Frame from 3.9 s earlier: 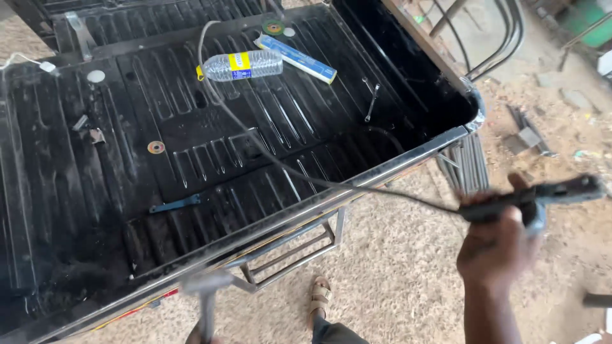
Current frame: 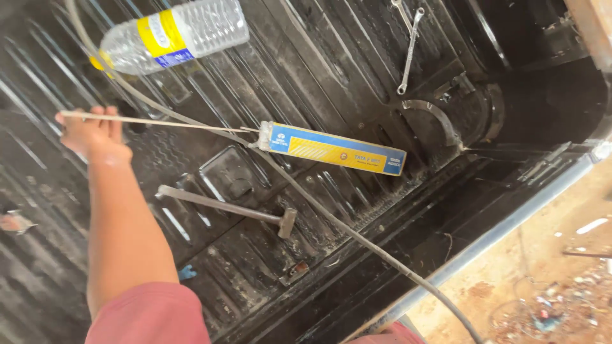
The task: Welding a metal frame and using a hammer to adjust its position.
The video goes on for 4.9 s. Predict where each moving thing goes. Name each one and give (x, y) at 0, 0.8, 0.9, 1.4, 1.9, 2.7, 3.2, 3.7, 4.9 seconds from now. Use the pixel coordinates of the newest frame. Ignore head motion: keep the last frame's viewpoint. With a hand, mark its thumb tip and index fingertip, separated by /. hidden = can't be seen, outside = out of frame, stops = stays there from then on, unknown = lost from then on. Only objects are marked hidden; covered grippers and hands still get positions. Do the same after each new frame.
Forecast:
thin welding rod: (158, 122) (495, 323) outside outside outside hidden outside outside outside
blue and yellow electrode box: (333, 150) (333, 150) (333, 150) (333, 150) (333, 150) (333, 150) (333, 150) (401, 196) (416, 175)
curved metal corner piece: (438, 115) (438, 115) (438, 115) (438, 115) (438, 115) (438, 115) (438, 115) (438, 115) outside
left hand: (66, 114)/(102, 108) outside/(498, 321) outside outside outside unknown
right hand: outside/(531, 324) outside outside outside outside unknown

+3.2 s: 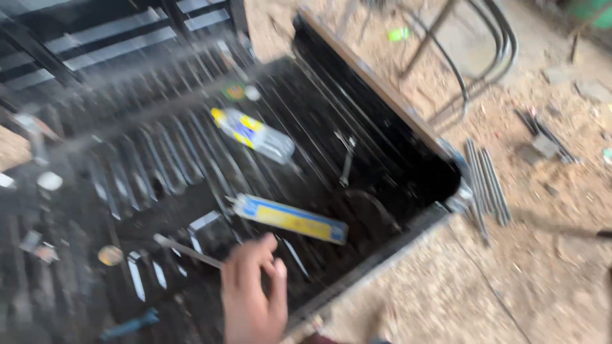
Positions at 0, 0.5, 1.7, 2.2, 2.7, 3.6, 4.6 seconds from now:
black electrode holder with cable: hidden outside (596, 151) (597, 142) (600, 148) (583, 145) (578, 148)
thin welding rod: (529, 269) outside (563, 86) (551, 87) (553, 94) (555, 109) (522, 102)
blue and yellow electrode box: (291, 220) (286, 226) (328, 217) stops
curved metal corner piece: (373, 202) (373, 202) (417, 140) (487, 182) (483, 184) stops
left hand: (279, 263)/(272, 241) (349, 214)/(343, 208) (442, 161)/(429, 159) (498, 202)/(489, 187) (486, 198)/(480, 185) (484, 187)/(478, 184) (484, 194)/(478, 182)

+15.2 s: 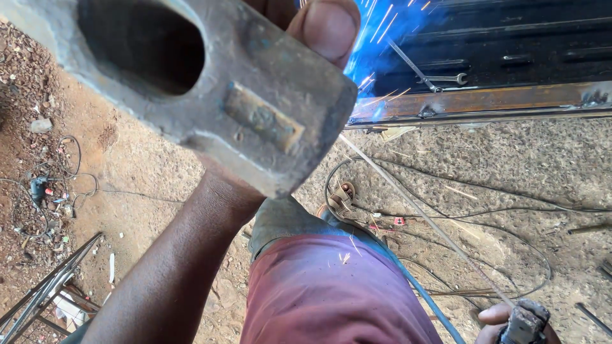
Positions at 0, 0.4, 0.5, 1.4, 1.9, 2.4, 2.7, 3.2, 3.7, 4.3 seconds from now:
steel hammer with metal handle: (196, 81) (195, 83) (198, 82) (181, 146) (142, 28) (179, 50) outside (153, 46) outside outside
black electrode holder with cable: hidden (521, 321) (525, 321) (570, 331) (458, 315) (433, 306) (505, 264) (524, 272) (530, 245) (431, 216)
thin welding rod: hidden (426, 219) (428, 216) (562, 108) (502, 69) (486, 88) (515, 43) (534, 4) (484, 68) (341, 112)
left hand: (195, 188)/(210, 175) (254, 113)/(263, 106) (275, 97)/(280, 93) (202, 165)/(200, 184) (144, 68)/(123, 14) (188, 56)/(196, 17) outside (191, 31)/outside outside outside

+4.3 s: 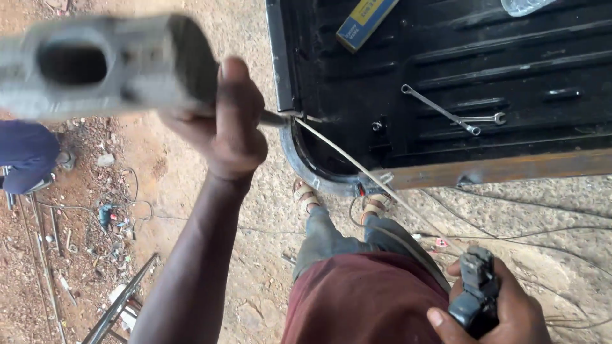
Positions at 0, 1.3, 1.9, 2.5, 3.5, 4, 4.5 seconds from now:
black electrode holder with cable: (474, 291) (469, 281) (472, 283) (469, 284) (473, 280) (463, 278) (464, 278)
thin welding rod: (378, 182) (378, 172) (383, 173) (380, 186) (384, 171) (378, 177) (382, 181)
left hand: (232, 67)/(237, 90) (224, 71)/(204, 42) (228, 70)/(217, 55) (226, 66)/(153, 24) (222, 68)/(203, 67) (218, 59)/(222, 93) (222, 64)/(171, 56)
right hand: (438, 311)/(459, 270) (439, 299)/(454, 259) (440, 300)/(455, 262) (439, 307)/(454, 266) (441, 299)/(454, 259) (436, 297)/(449, 257) (437, 298)/(449, 256)

